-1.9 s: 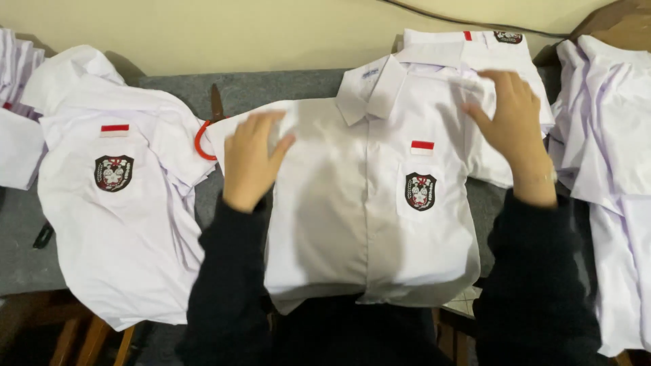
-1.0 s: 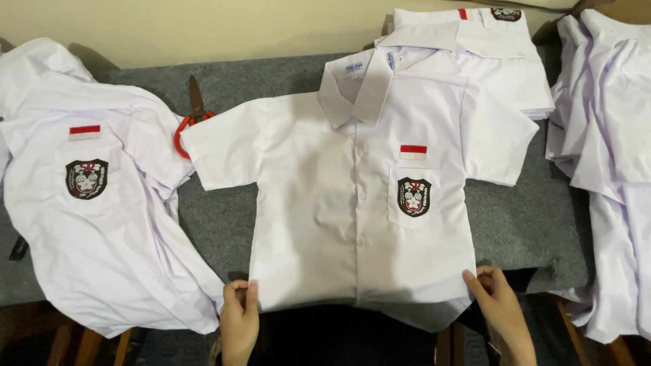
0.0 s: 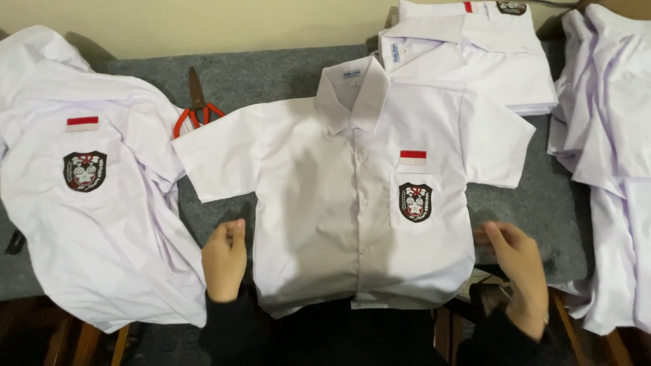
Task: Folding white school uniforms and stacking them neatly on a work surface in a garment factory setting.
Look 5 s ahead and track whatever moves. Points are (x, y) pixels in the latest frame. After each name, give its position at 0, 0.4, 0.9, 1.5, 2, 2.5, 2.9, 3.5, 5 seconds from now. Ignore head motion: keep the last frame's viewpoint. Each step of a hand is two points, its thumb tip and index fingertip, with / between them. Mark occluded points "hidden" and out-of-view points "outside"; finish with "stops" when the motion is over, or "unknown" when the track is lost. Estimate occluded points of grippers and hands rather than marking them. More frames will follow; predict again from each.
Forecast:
left hand: (240, 223)/(242, 229) (255, 192)/(253, 200) (260, 184)/(250, 194) (252, 195)/(247, 201) (271, 183)/(269, 180) (304, 168)/(298, 150) (293, 141)/(289, 122) (196, 189)/(192, 208) (309, 120)/(310, 113)
right hand: (488, 224)/(481, 231) (458, 190)/(462, 196) (459, 177)/(468, 187) (445, 197)/(447, 194) (421, 195)/(430, 170) (398, 181)/(407, 153) (380, 168)/(380, 143) (354, 192)/(356, 160) (369, 126)/(368, 125)

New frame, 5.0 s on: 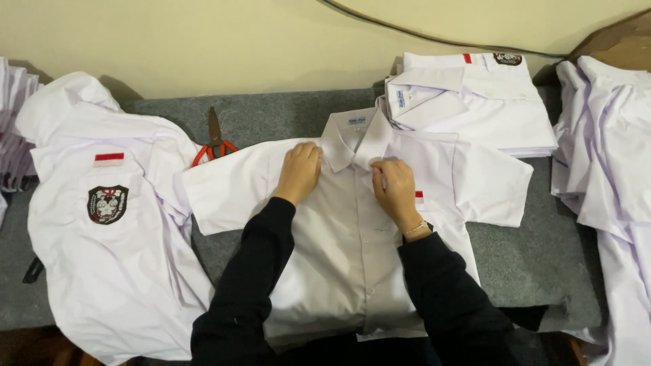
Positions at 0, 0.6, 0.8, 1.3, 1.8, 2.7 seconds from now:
left hand: (318, 159)/(319, 153) (314, 146)/(314, 138) (317, 146)/(314, 138) (321, 135)/(320, 133) (316, 136)/(311, 134) (299, 165)/(292, 151)
right hand: (376, 167)/(374, 167) (380, 173)/(387, 145) (382, 173)/(388, 144) (379, 172)/(389, 144) (379, 172)/(387, 145) (405, 158)/(424, 135)

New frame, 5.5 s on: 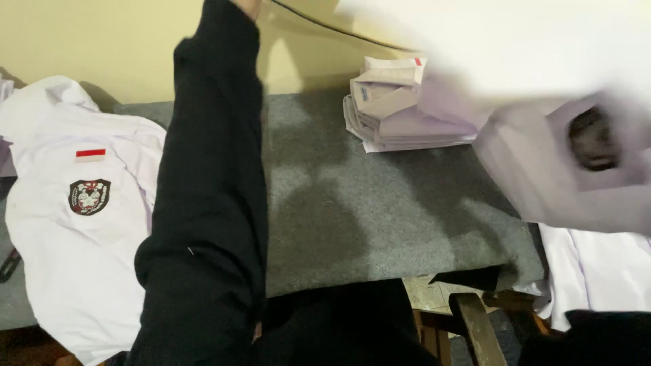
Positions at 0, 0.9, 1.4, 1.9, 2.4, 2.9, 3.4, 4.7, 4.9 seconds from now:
white short-sleeved school shirt: hidden (352, 183) (345, 188) (346, 185) (344, 188) (341, 199) (340, 198) (340, 208) (341, 205)

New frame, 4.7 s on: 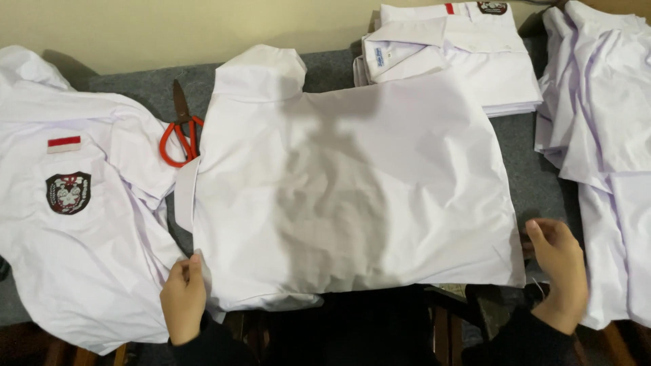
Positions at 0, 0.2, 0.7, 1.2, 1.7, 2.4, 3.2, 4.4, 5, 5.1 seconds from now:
white short-sleeved school shirt: (346, 191) (347, 190) (351, 218) (350, 228) (351, 227) (349, 226) (359, 220) (353, 215) stops
left hand: (194, 255)/(197, 264) (197, 251)/(196, 254) (192, 284)/(194, 293) (188, 282)/(183, 297) (186, 261)/(172, 265) (191, 263)/(176, 259) (218, 171)/(199, 151) (223, 128)/(214, 137) (225, 128)/(214, 130) (230, 128)/(224, 125)
right hand: (531, 225)/(531, 226) (499, 197)/(511, 198) (509, 225)/(522, 226) (523, 239)/(532, 223) (511, 191)/(512, 197) (504, 205)/(524, 194) (495, 139)/(505, 137) (490, 114)/(492, 121) (488, 117)/(499, 118) (481, 118)/(498, 111)

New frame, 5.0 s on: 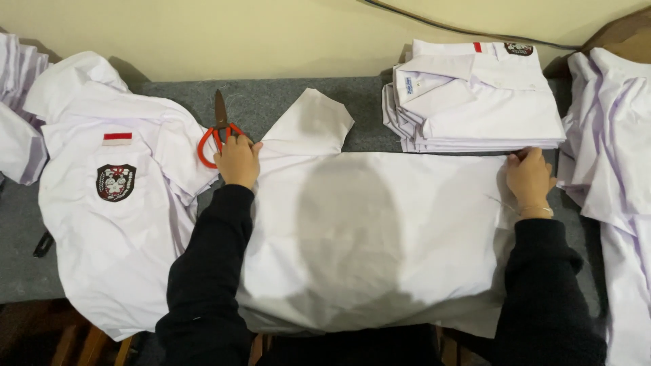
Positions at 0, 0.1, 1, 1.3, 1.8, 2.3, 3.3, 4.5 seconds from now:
left hand: (260, 143)/(250, 144) (266, 144)/(261, 141) (332, 189)/(332, 166) (333, 189)/(333, 166) (336, 158)/(343, 157) (345, 158)/(343, 151) stops
right hand: (513, 156)/(524, 157) (506, 156)/(524, 151) (432, 189)/(436, 166) (469, 182)/(475, 164) (508, 157)/(509, 153) (503, 161)/(508, 160) (513, 154)/(519, 161) (466, 170)/(486, 153)

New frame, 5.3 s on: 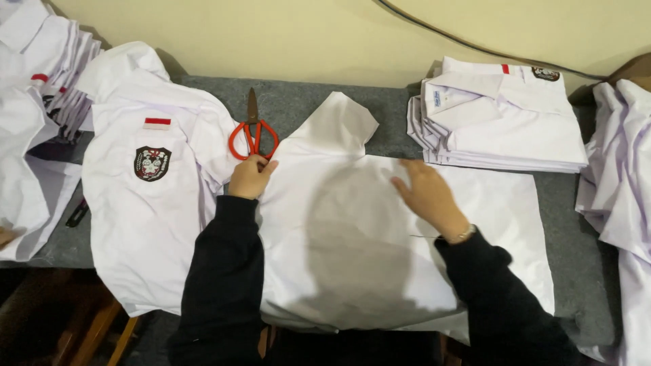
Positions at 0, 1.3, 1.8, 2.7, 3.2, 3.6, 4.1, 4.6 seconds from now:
white short-sleeved school shirt: (392, 242) (379, 239) (377, 241) (374, 236) (372, 238) (375, 237) (379, 238) (383, 240)
left hand: (276, 161)/(266, 165) (331, 166)/(322, 145) (288, 147)/(283, 145) stops
right hand: (396, 178)/(403, 162) (358, 101)/(361, 95) (328, 106)/(325, 96) (307, 120)/(310, 114) (315, 126)/(314, 104) (315, 108)/(333, 85) (330, 133)/(337, 112) (348, 112)/(368, 95)

